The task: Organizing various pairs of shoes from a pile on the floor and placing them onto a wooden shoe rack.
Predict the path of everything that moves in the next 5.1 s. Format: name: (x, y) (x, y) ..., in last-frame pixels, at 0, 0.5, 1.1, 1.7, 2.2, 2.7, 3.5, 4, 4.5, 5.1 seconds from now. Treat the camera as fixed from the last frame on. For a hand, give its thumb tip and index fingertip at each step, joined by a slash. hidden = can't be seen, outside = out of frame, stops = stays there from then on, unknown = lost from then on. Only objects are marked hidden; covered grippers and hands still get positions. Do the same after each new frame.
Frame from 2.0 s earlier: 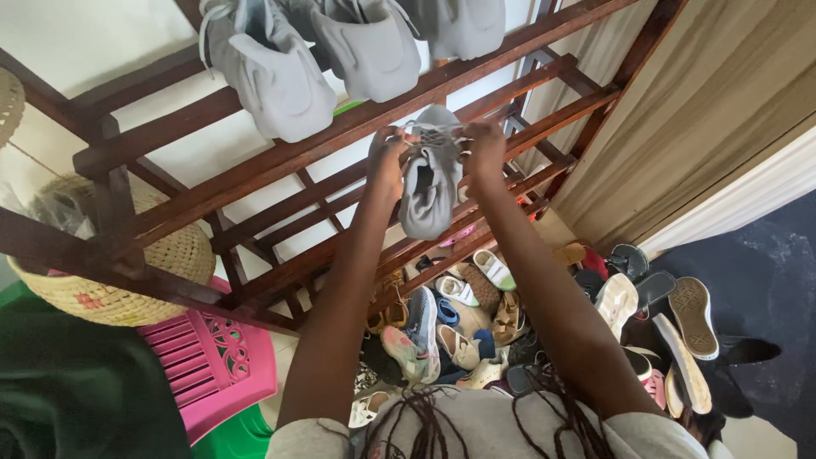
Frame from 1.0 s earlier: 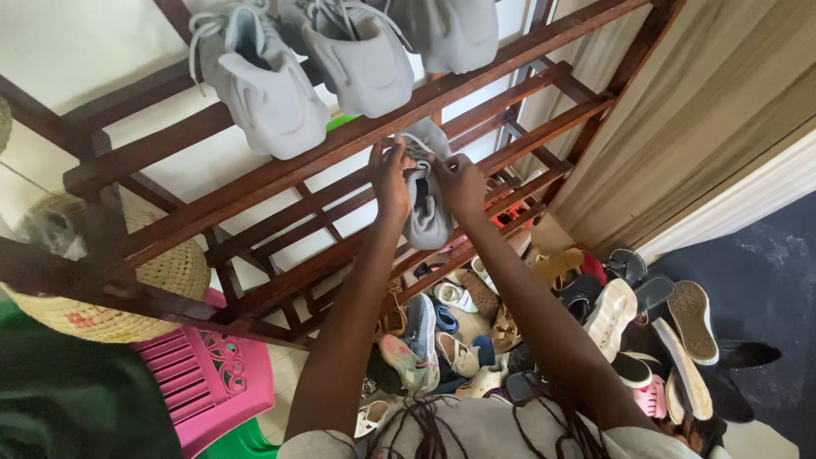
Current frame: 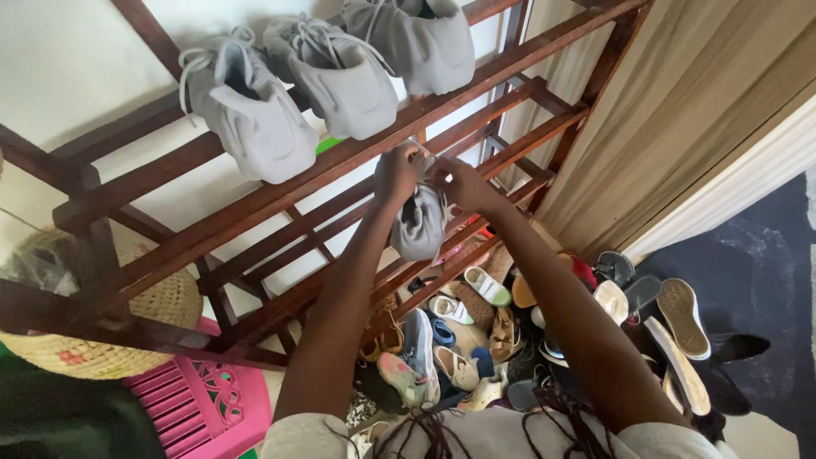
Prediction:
left hand: (425, 152)/(422, 152) (424, 155)/(420, 158) (413, 162)/(419, 165) (415, 160)/(419, 161) (416, 164)/(419, 157) (418, 168)/(418, 162) (409, 162)/(413, 159) (408, 162)/(409, 163) (408, 163)/(407, 158) (382, 172)/(380, 168)
right hand: (435, 185)/(434, 177) (439, 189)/(433, 176) (421, 146)/(428, 145) (419, 172)/(426, 156) (428, 167)/(422, 149) (430, 171)/(428, 164) (445, 151)/(438, 150) (525, 147)/(528, 141) (433, 188)/(428, 174) (459, 173)/(451, 166)

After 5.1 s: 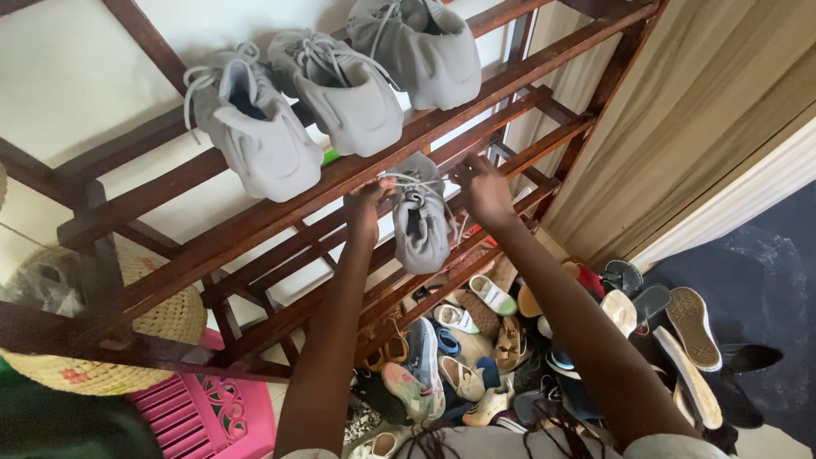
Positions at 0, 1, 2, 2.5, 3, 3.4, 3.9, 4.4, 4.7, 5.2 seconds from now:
left hand: (386, 180)/(384, 176) (411, 165)/(420, 174) (417, 178)/(416, 172) (418, 181)/(424, 168) (418, 175)/(418, 167) (411, 179)/(410, 174) (404, 192)/(402, 191) (405, 187)/(401, 188) stops
right hand: (462, 182)/(455, 174) (422, 171)/(421, 161) (419, 183)/(421, 178) (429, 178)/(418, 167) (435, 167)/(429, 160) (453, 166)/(447, 157) (453, 159)/(445, 149) (448, 154)/(442, 148) (453, 169)/(444, 140) (457, 165)/(450, 150)

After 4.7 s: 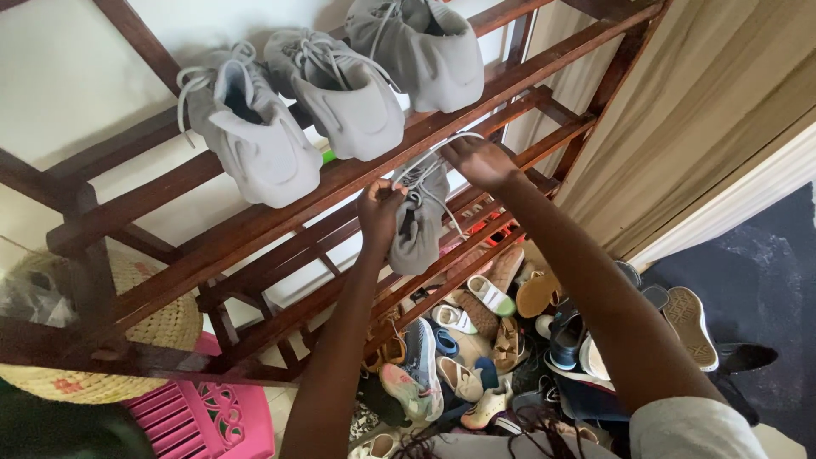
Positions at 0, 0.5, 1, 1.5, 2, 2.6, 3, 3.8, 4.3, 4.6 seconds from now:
left hand: (403, 190)/(400, 189) (399, 192)/(396, 188) (401, 177)/(398, 178) (424, 175)/(419, 178) (424, 185)/(422, 173) (421, 183)/(420, 173) (417, 178)/(420, 173) (409, 173)/(413, 177) (405, 171)/(409, 178) (408, 175)/(406, 171)
right hand: (451, 171)/(443, 141) (455, 166)/(448, 151) (439, 183)/(445, 171) (437, 201)/(431, 189) (439, 196)/(443, 200) (434, 209)/(433, 212) (438, 179)/(438, 171) (427, 178)/(431, 163) (414, 181)/(414, 178) (407, 180)/(421, 168)

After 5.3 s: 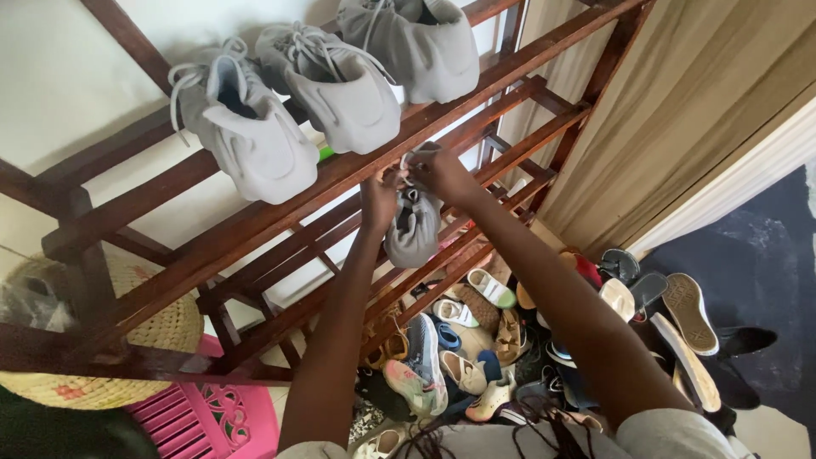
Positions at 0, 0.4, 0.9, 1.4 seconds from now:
left hand: (404, 170)/(401, 161) (403, 172)/(402, 161) (402, 173)/(401, 168) (393, 182)/(392, 180)
right hand: (409, 173)/(410, 164) (420, 179)/(425, 173) (445, 151)/(446, 149) (459, 149)/(458, 149)

